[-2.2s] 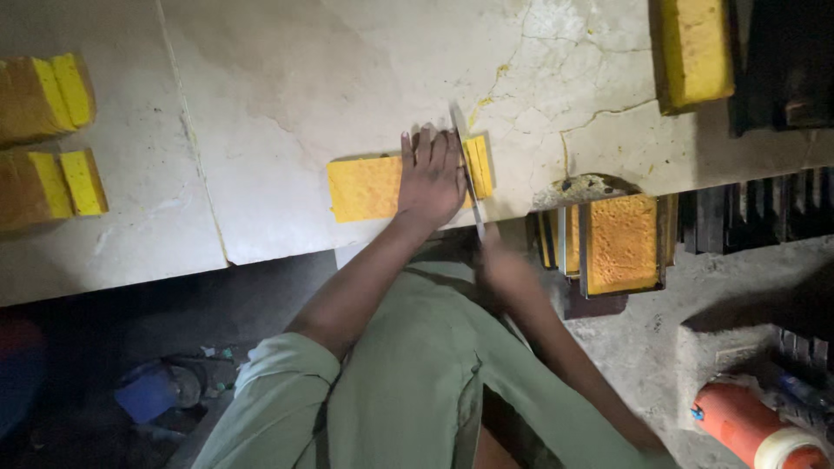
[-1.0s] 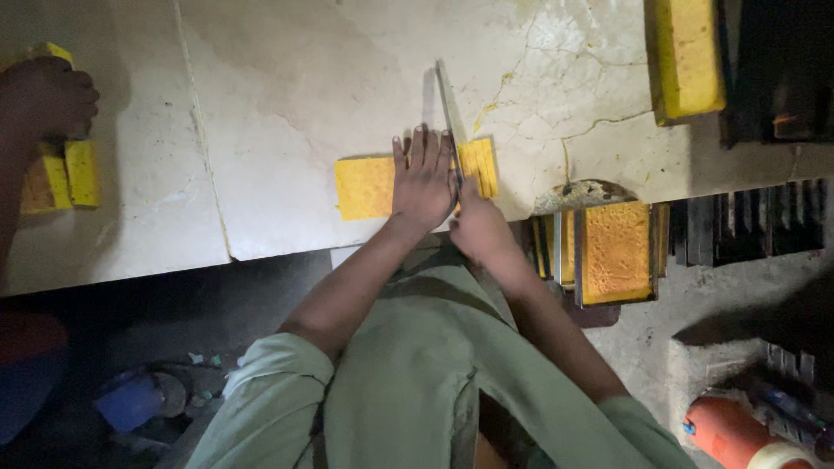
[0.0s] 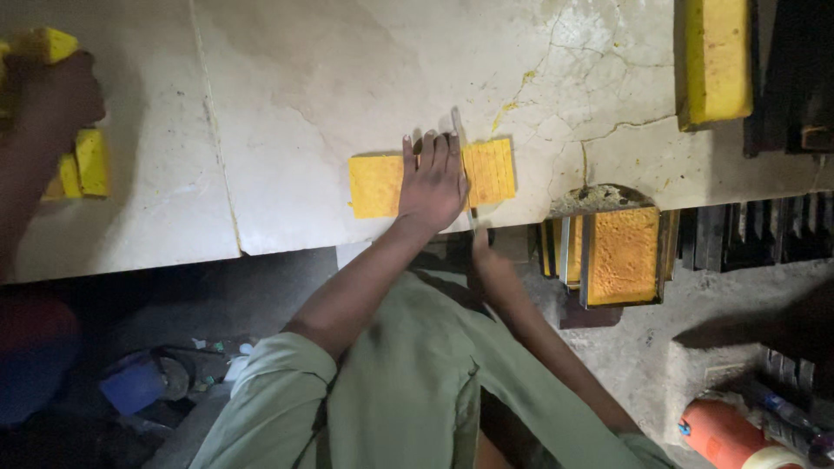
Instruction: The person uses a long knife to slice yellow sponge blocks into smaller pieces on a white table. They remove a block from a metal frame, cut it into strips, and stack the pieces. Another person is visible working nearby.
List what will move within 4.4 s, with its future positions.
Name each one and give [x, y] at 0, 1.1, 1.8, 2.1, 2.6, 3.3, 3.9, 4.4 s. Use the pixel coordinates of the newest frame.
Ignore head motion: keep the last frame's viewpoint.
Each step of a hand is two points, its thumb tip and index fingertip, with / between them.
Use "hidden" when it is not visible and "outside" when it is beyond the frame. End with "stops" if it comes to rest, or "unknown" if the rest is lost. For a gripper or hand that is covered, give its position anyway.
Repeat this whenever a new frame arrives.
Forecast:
long knife: [469, 193] [468, 233] [463, 236] [446, 154] [445, 197] [442, 181] [438, 194] [449, 239]
left hand: [461, 176]/[449, 136] [450, 184]/[439, 142] [440, 185]/[430, 145] [438, 182]/[428, 142] [432, 189]/[420, 149] [429, 190]/[416, 147] [429, 190]/[418, 152] [424, 198]/[411, 159]
right hand: [475, 266]/[485, 223] [467, 303]/[480, 263] [464, 312]/[479, 264] [446, 243]/[464, 206] [451, 269]/[460, 236] [442, 266]/[462, 220] [441, 274]/[459, 231] [451, 310]/[470, 282]

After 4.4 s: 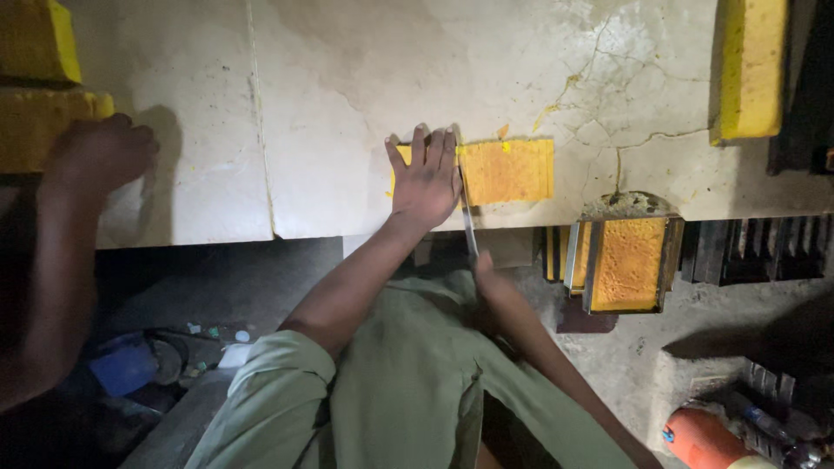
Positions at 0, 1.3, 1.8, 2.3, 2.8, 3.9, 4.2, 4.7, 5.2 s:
long knife: [468, 219] [456, 223] [439, 142] [441, 148] [434, 198] [432, 216] [423, 178] [429, 230] [414, 137]
left hand: [454, 174]/[446, 132] [440, 176]/[433, 134] [431, 172]/[424, 128] [429, 170]/[423, 127] [428, 172]/[418, 129] [416, 172]/[408, 127] [413, 169]/[406, 124] [410, 172]/[402, 129] [397, 168]/[386, 127]
right hand: [468, 289]/[486, 263] [453, 312]/[476, 268] [431, 234]/[450, 196] [437, 234]/[452, 199] [436, 263]/[451, 220] [422, 283]/[439, 251] [413, 255]/[437, 211] [422, 292]/[434, 284] [404, 222]/[427, 195]

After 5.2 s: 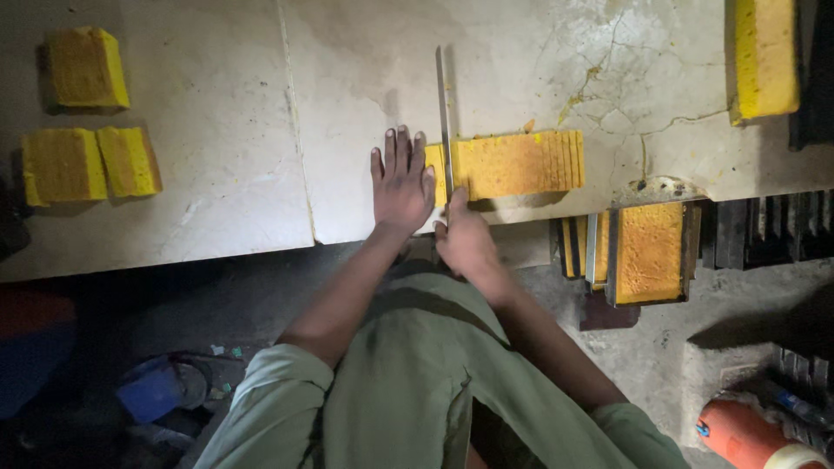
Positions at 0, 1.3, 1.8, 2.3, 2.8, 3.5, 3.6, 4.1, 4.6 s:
long knife: [446, 141] [499, 160] [614, 176] [557, 88] outside outside [697, 60] [654, 193] [676, 260]
yellow sponge loaf with browned top: [506, 165] [506, 165] [506, 165] [499, 154] outside outside stops
yellow sponge end slice: [434, 173] [415, 160] [448, 34] [472, 12] [472, 12] hidden hidden hidden hidden
yellow sponge loaf: [765, 55] [765, 55] [765, 55] [765, 55] [765, 55] [765, 55] [765, 55] [765, 55] [742, 55]
left hand: [428, 172]/[416, 133] [421, 185]/[408, 139] [461, 37]/outside [448, 211]/[421, 167] [201, 56]/[145, 4] [410, 202]/[374, 168] [474, 209]/[442, 171] [628, 126]/[645, 89] [760, 124]/[745, 116]
right hand: [440, 224]/[461, 196] [475, 244]/[499, 225] [583, 244]/[600, 236] [558, 162]/[565, 151] [364, 50]/[359, 39] [683, 73]/[683, 73] [681, 132]/[668, 137] [651, 252]/[661, 242] [680, 300]/[685, 307]

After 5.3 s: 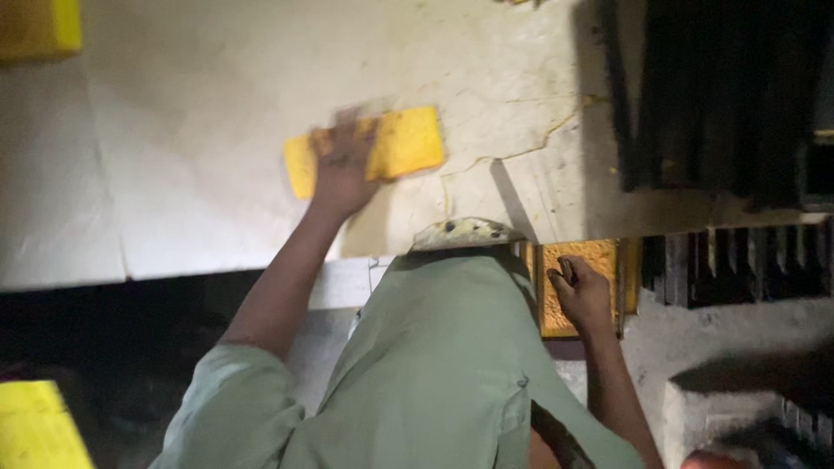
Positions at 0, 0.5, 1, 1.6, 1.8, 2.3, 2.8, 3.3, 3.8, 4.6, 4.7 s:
long knife: [538, 267] [492, 236] [402, 231] [379, 217] [391, 258] [443, 239] [388, 192] [393, 252] [370, 211] [381, 261] [386, 257]
yellow sponge loaf: [365, 151] [334, 160] [289, 213] stops
left hand: [392, 179]/[370, 118] [406, 200]/[419, 157] [350, 242]/[342, 176] [371, 210]/[363, 171] [372, 215]/[365, 174] [379, 235]/[387, 209] [358, 209]/[351, 180] [365, 210]/[356, 173] [359, 208]/[349, 167] [355, 210]/[345, 174] [355, 211]/[345, 174]
right hand: [552, 275]/[564, 266] [484, 296]/[496, 298] [405, 295]/[414, 280] [379, 285]/[393, 261] [371, 334]/[398, 313] [418, 305]/[434, 292] [402, 271]/[408, 243] [394, 337]/[405, 297] [363, 289]/[384, 257] [383, 332]/[390, 300] [386, 317]/[393, 311]

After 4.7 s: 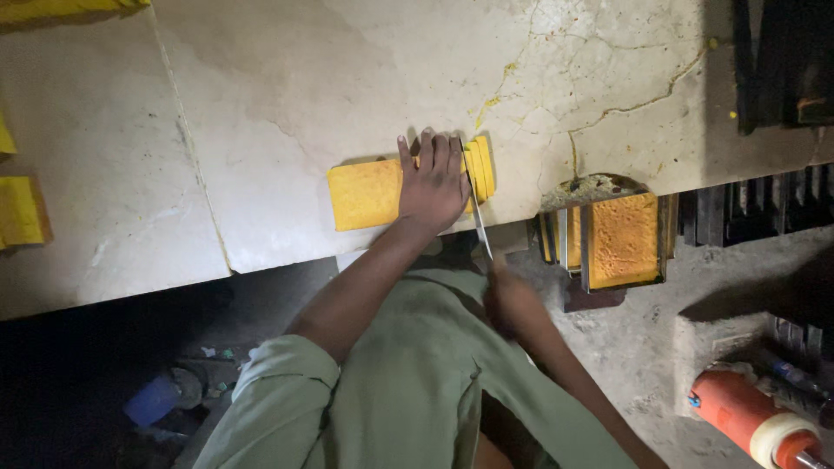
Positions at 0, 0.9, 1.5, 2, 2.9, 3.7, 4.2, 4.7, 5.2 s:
long knife: [481, 224] [460, 144] [456, 157] [458, 204] [435, 135] [435, 175] [423, 141] [431, 190] [446, 235]
left hand: [462, 178]/[450, 139] [452, 173]/[439, 131] [447, 175]/[434, 131] [444, 179]/[429, 138] [434, 173]/[418, 130] [426, 177]/[411, 136] [418, 177]/[402, 137] [417, 181]/[401, 143] [412, 182]/[398, 148]
right hand: [493, 284]/[492, 277] [471, 222]/[477, 195] [470, 234]/[475, 205] [472, 271]/[479, 262] [449, 216]/[456, 181] [440, 264]/[457, 221] [427, 227]/[439, 195] [437, 276]/[449, 232] [450, 307]/[456, 269]

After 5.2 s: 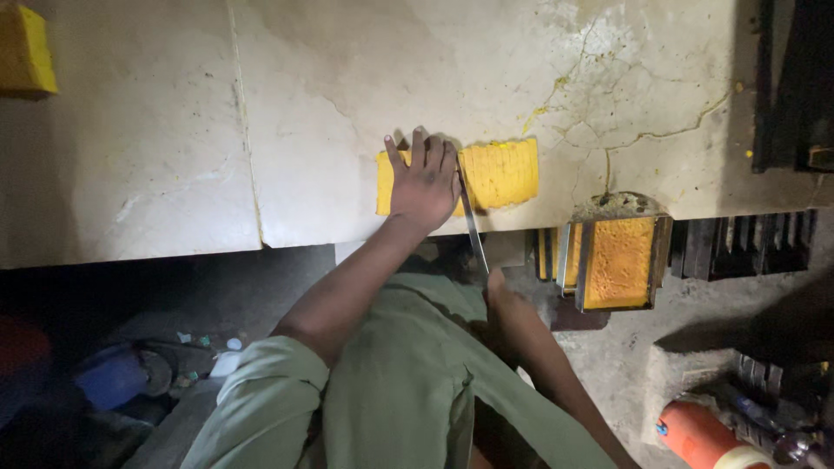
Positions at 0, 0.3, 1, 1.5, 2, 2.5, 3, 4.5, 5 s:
long knife: [474, 234] [461, 158] [454, 160] [450, 208] [442, 185] [439, 146] [435, 196] [421, 156] [419, 212]
left hand: [453, 177]/[445, 143] [450, 177]/[442, 134] [444, 177]/[436, 134] [440, 180]/[430, 140] [429, 174]/[422, 135] [428, 173]/[421, 131] [427, 181]/[417, 139] [409, 178]/[402, 134] [407, 181]/[396, 139]
right hand: [472, 306]/[480, 269] [454, 245]/[474, 204] [444, 242]/[469, 199] [460, 250]/[452, 269] [440, 279]/[463, 229] [432, 229]/[450, 191] [432, 267]/[445, 243] [416, 238]/[432, 201] [424, 294]/[436, 256]

